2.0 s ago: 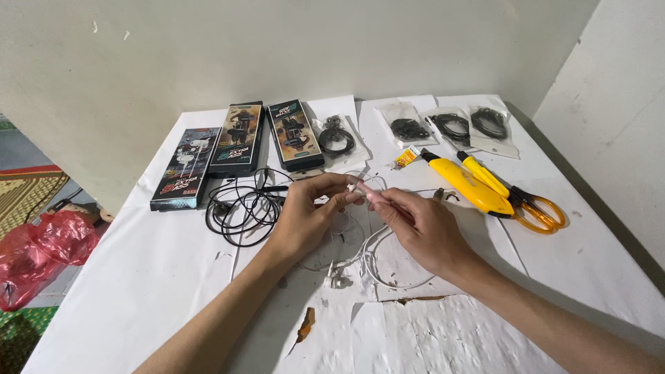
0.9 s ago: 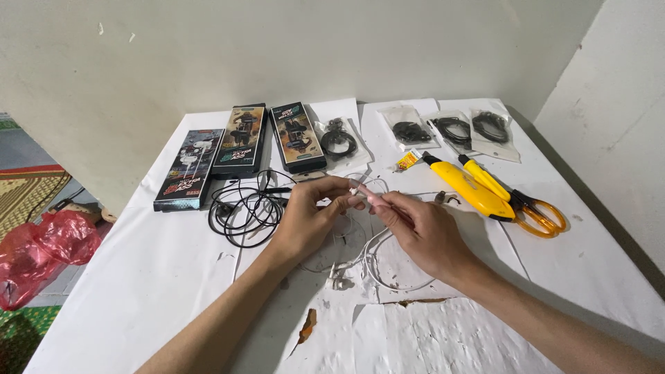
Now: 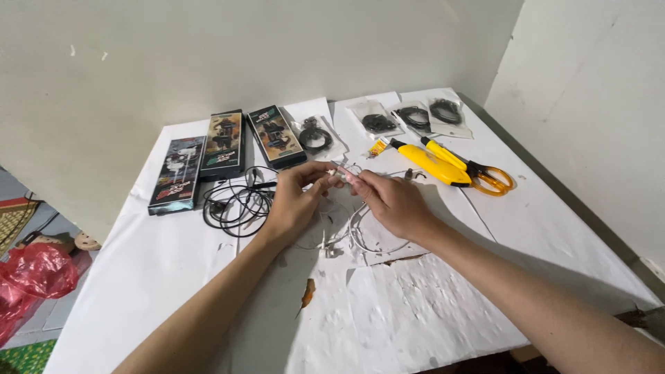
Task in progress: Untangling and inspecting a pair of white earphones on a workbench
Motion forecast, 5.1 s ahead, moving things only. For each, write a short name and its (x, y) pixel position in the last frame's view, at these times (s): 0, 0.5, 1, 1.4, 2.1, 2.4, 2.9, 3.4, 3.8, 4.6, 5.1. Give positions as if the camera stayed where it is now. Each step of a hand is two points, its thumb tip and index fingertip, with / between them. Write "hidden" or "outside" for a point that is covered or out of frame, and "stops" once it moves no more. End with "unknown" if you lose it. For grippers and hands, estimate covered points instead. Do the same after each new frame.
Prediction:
right hand: (354, 179)/(355, 194) (353, 178)/(357, 194) (353, 179)/(355, 196) (354, 183)/(358, 198) (355, 183)/(359, 194) (354, 189)/(352, 191) (354, 184)/(353, 190) (354, 184)/(354, 189) (358, 186)/(357, 190) (353, 193)/(353, 196) (360, 183)/(363, 184)

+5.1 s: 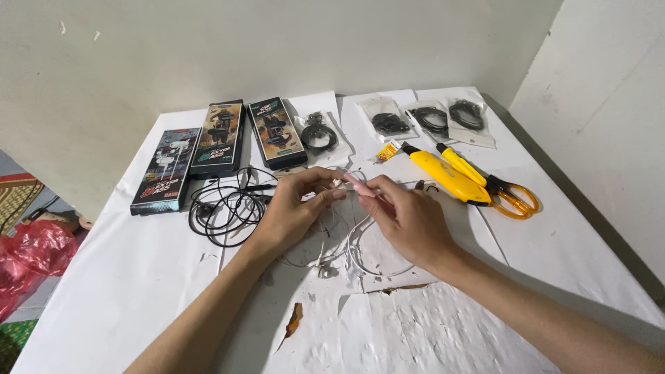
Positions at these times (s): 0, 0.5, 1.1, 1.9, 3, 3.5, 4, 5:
left hand: (346, 191)/(347, 177) (345, 190)/(349, 182) (338, 188)/(345, 192) (337, 183)/(343, 188) (350, 189)/(349, 192) (349, 193)/(347, 189) (342, 187)/(348, 195) (350, 198)/(345, 189)

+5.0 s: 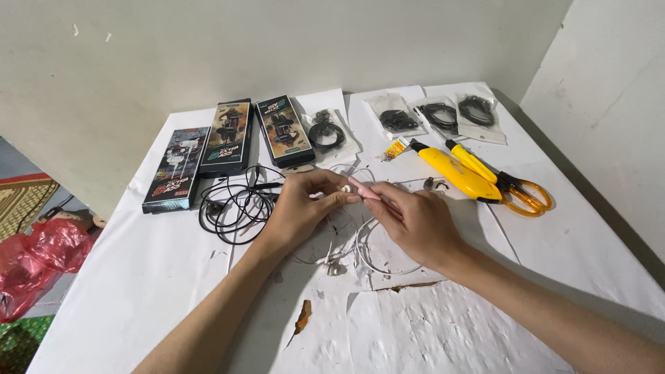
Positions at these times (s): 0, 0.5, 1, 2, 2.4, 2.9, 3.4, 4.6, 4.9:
left hand: (359, 195)/(354, 186) (359, 192)/(353, 184) (353, 187)/(356, 187) (353, 187)/(356, 189) (355, 188)/(358, 191) (354, 186)/(356, 188) (354, 187)/(357, 190) (355, 187)/(359, 190) (352, 182)/(357, 185)

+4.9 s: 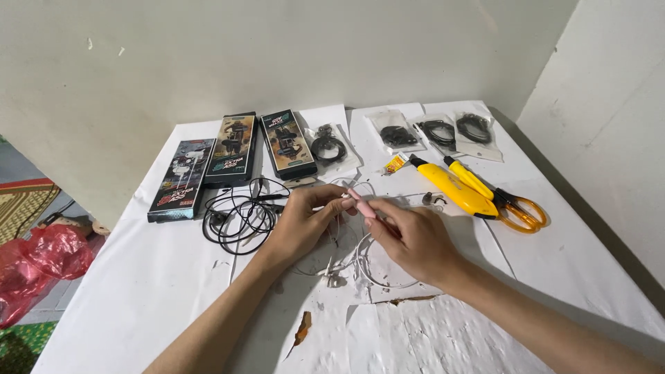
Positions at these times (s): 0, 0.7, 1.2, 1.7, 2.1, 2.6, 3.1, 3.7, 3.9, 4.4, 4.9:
left hand: (354, 194)/(358, 197) (353, 191)/(357, 190) (356, 200)/(354, 191) (360, 214)/(348, 196) (358, 208)/(345, 196) (351, 195)/(354, 193) stops

